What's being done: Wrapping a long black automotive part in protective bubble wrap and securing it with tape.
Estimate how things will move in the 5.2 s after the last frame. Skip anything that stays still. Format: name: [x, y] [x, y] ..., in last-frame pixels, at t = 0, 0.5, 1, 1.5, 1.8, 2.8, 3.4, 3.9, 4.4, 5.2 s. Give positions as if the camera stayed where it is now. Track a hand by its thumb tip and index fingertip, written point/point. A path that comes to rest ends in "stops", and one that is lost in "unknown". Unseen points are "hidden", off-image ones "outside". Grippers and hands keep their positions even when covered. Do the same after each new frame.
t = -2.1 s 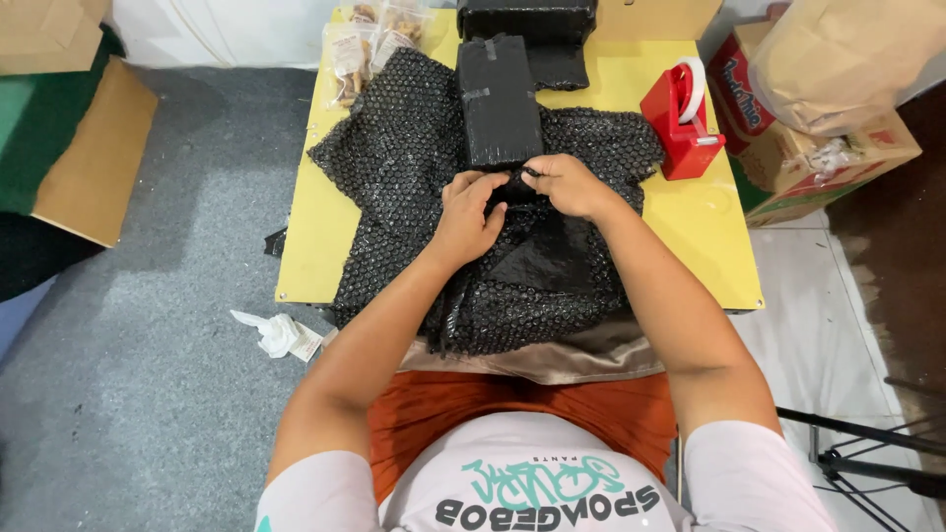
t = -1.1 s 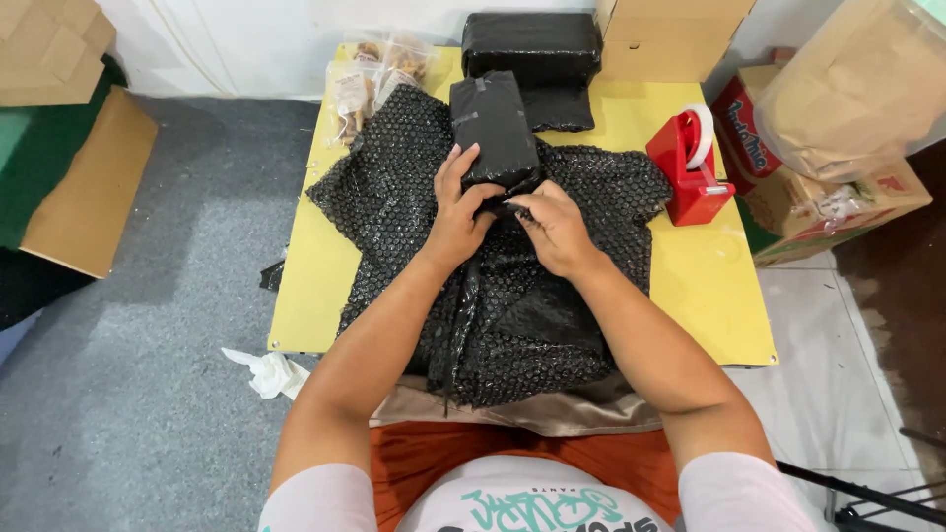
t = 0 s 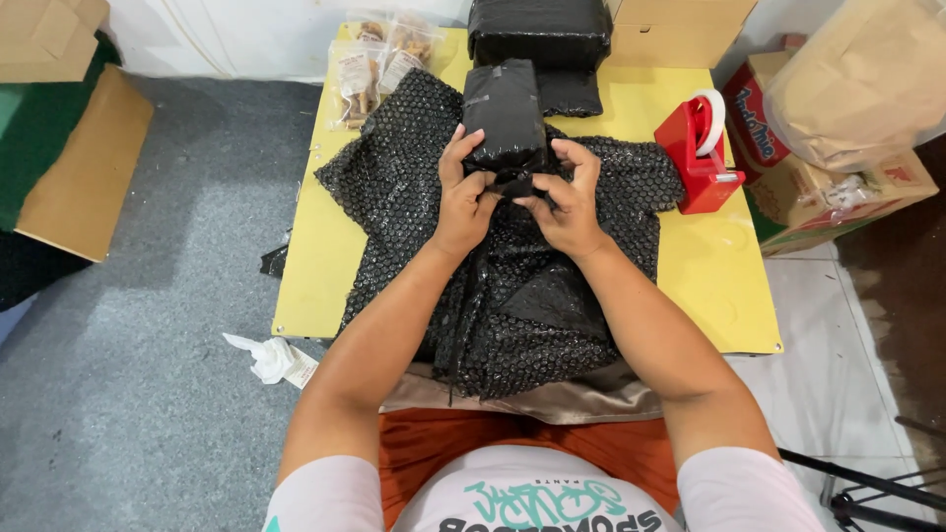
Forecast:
left hand: [503, 180]/[499, 184] [527, 198]/[510, 190] [511, 185]/[499, 188] [512, 179]/[502, 185] [510, 182]/[498, 184] [510, 183]/[508, 185] [519, 198]/[502, 199] [520, 191]/[511, 175] [511, 184]/[503, 186] [515, 192]/[495, 189]
right hand: [517, 191]/[526, 179] [538, 177]/[536, 177] [523, 184]/[530, 180] [522, 179]/[541, 186] [525, 181]/[533, 182] [520, 189]/[514, 160] [515, 188]/[522, 183] [528, 178]/[533, 184] [518, 185]/[528, 170] [520, 188]/[531, 182]

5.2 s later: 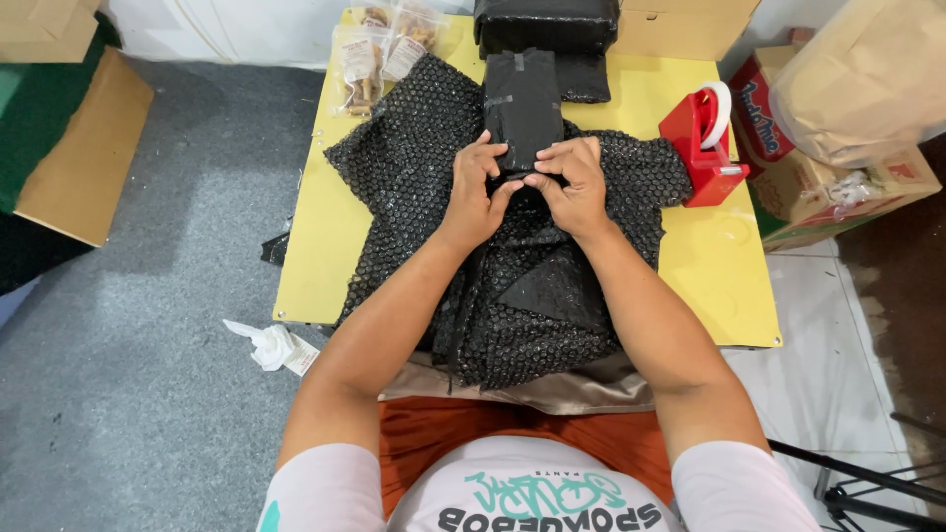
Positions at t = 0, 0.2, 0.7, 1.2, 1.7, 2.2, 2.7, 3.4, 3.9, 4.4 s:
strip of clear tape: hidden hidden hidden hidden hidden hidden hidden hidden [740, 178] [724, 192]
left hand: [520, 180]/[500, 176] [520, 180]/[514, 170] [518, 176]/[518, 168] [527, 187]/[525, 173] [528, 180]/[521, 166] [524, 176]/[521, 170] [521, 178]/[521, 175] [505, 178]/[520, 168] stops
right hand: [525, 175]/[536, 170] [526, 177]/[539, 172] [527, 180]/[534, 170] [536, 177]/[543, 165] [536, 174]/[543, 161] [551, 157]/[550, 149] [703, 112]/[701, 112] [737, 137]/[738, 144] [744, 184]/[750, 181] [725, 192]/[724, 199]

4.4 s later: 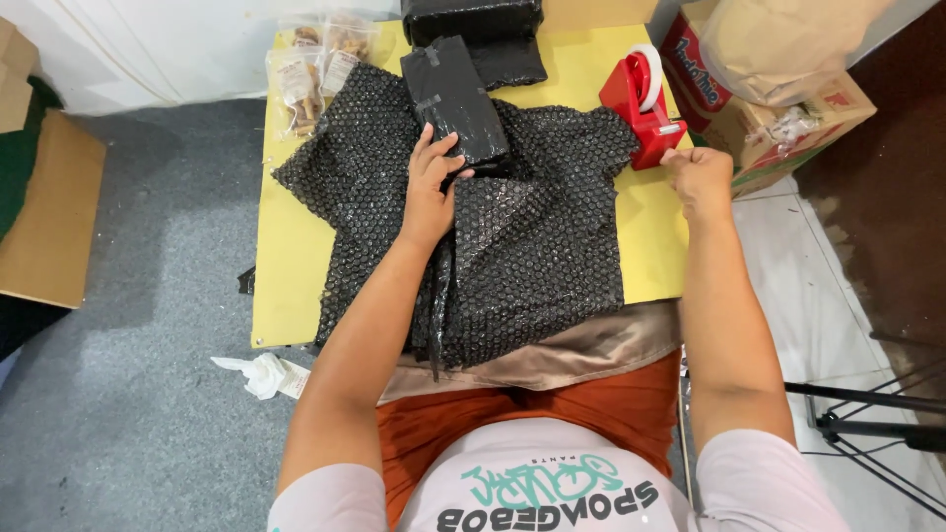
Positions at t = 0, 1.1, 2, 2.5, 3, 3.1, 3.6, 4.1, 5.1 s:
strip of clear tape: [670, 152] [453, 167] [457, 158] [451, 150] [454, 165] stops
left hand: [456, 174]/[466, 161] [462, 166]/[468, 134] [470, 171]/[467, 141] [472, 175]/[471, 155] [468, 173]/[471, 155] [464, 170]/[470, 144] [467, 166]/[468, 145] stops
right hand: [670, 153]/[670, 159] [450, 175]/[449, 158] [459, 160]/[484, 137] [455, 151]/[455, 131] [454, 168]/[457, 161] [453, 170]/[457, 164] [450, 170]/[453, 160] [456, 165]/[459, 160] [458, 166]/[459, 142]

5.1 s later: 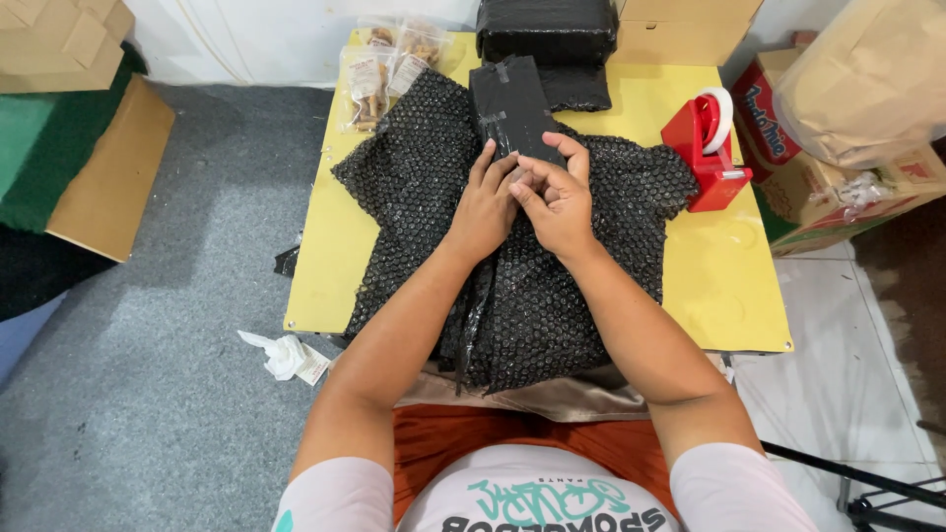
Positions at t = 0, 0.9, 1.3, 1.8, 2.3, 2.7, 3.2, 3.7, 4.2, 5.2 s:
strip of clear tape: [517, 177] [518, 179] [518, 178] [520, 181] [520, 175] [519, 175] [518, 177] [520, 177] [521, 180] [544, 168]
right hand: [517, 182]/[522, 159] [521, 178]/[531, 174] [521, 177]/[531, 176] [522, 176]/[528, 182] [521, 177]/[526, 160] [522, 178]/[527, 159] [520, 178]/[524, 167] [520, 179]/[524, 174] [521, 178]/[525, 178] [549, 163]/[560, 144]

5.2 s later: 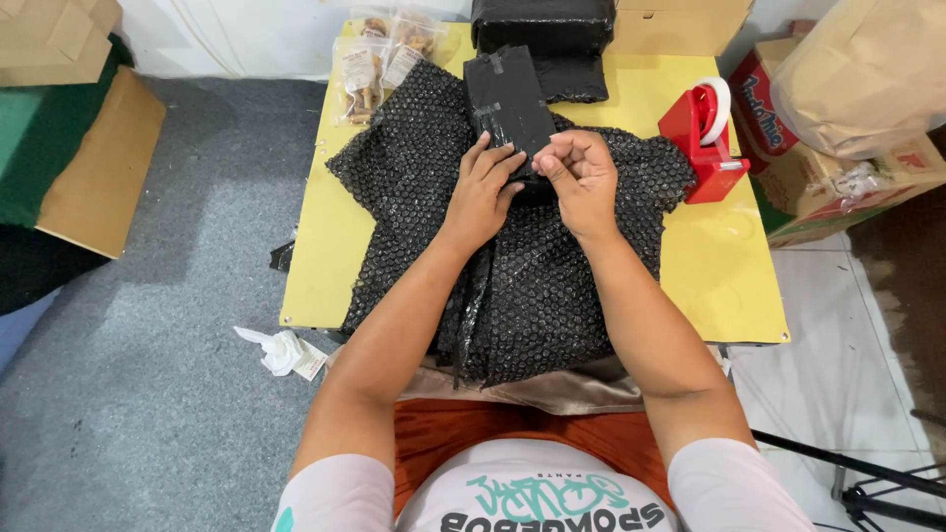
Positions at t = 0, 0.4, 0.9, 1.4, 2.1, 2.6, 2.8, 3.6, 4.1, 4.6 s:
strip of clear tape: [541, 160] [511, 192] [505, 195] [505, 185] [497, 177] [502, 180] [513, 190] [508, 187] [496, 187] [497, 188]
left hand: [522, 183]/[525, 155] [523, 185]/[522, 156] [522, 186]/[525, 157] [521, 182]/[530, 153] [519, 176]/[492, 130] [517, 183]/[494, 131] [520, 185]/[498, 131] [519, 182]/[522, 143] [519, 183]/[507, 136] [516, 181]/[505, 134]
right hand: [545, 155]/[556, 135] [512, 184]/[555, 112] [508, 187]/[556, 111] [511, 183]/[549, 120] [512, 176]/[516, 173] [513, 184]/[517, 192] [517, 193]/[527, 203] [504, 189]/[528, 189] [503, 186]/[535, 151] [507, 179]/[518, 177]

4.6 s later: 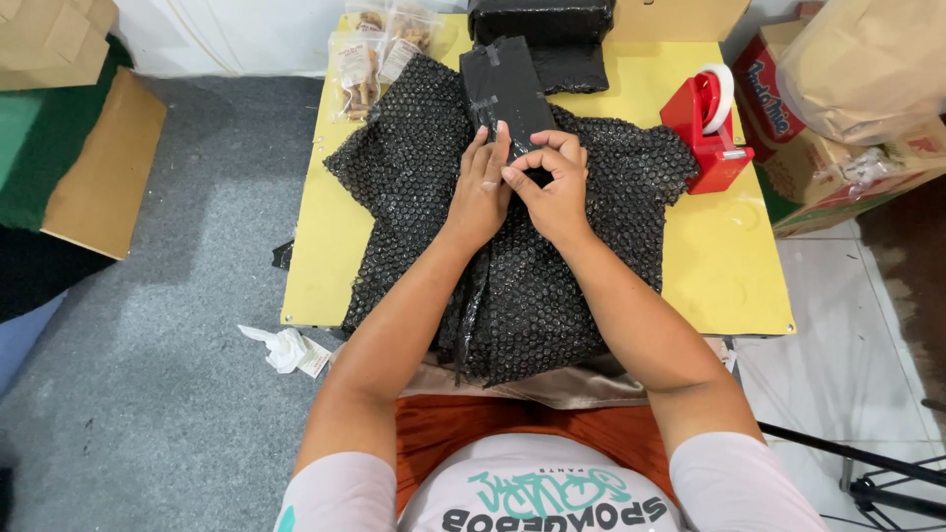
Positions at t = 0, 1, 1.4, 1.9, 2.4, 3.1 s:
strip of clear tape: [494, 182] [526, 188] [525, 184] [522, 184] [523, 179] [520, 174]
left hand: [514, 174]/[501, 126] [518, 173]/[482, 117] [514, 172]/[484, 123] [513, 172]/[483, 122] [512, 174]/[489, 124] [531, 183]/[502, 130]
right hand: [503, 172]/[515, 170] [530, 181]/[533, 182] [535, 178]/[535, 186] [535, 175]/[535, 187] [534, 174]/[532, 178] [522, 164]/[532, 170]

